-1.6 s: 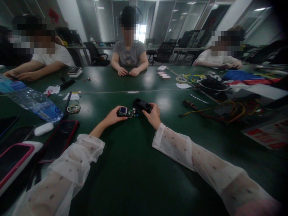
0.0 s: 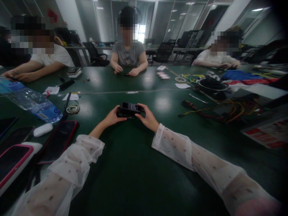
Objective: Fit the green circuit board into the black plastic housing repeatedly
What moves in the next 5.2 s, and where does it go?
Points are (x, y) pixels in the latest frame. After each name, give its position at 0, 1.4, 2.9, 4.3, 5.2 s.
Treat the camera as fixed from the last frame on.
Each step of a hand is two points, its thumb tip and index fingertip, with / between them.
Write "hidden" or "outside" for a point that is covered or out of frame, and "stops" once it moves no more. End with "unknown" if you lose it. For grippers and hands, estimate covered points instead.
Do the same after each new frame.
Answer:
black plastic housing: (133, 109) (130, 113) stops
right hand: (136, 115)/(137, 104) (135, 118)/(134, 109) (134, 120)/(134, 110) stops

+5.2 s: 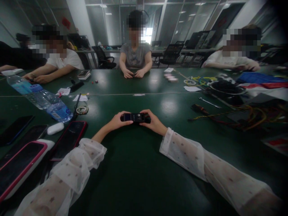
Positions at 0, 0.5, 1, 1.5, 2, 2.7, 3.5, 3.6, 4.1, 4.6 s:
black plastic housing: (136, 118) (137, 118) (137, 118) (137, 115) (143, 108) (148, 109) (148, 109) (148, 109) (148, 109) (141, 111)
right hand: (141, 124)/(141, 114) (140, 124)/(140, 114) (141, 124)/(140, 113) (140, 123)/(141, 113) (145, 115)/(150, 106) (149, 114)/(154, 107) (149, 114)/(154, 107) (149, 114)/(154, 106) (149, 113)/(154, 107) (144, 117)/(148, 106)

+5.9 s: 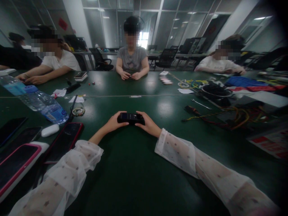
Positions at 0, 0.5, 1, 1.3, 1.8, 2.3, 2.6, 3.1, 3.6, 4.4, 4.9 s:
black plastic housing: (132, 118) (132, 118) (132, 118) (132, 118) (132, 118) (132, 118) (132, 118) (132, 118) (134, 116) (142, 111) (143, 111)
right hand: (136, 124)/(136, 112) (136, 125)/(136, 113) (136, 124)/(136, 114) (136, 125)/(136, 114) (136, 125)/(136, 114) (136, 125)/(136, 114) (136, 125)/(136, 114) (137, 124)/(136, 115) (137, 122)/(139, 112) (144, 116)/(148, 109) (145, 116)/(149, 108)

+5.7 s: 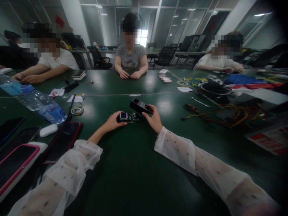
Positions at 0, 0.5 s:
black plastic housing: (141, 107) (132, 113)
right hand: (142, 113)/(147, 105) (138, 120)/(139, 108)

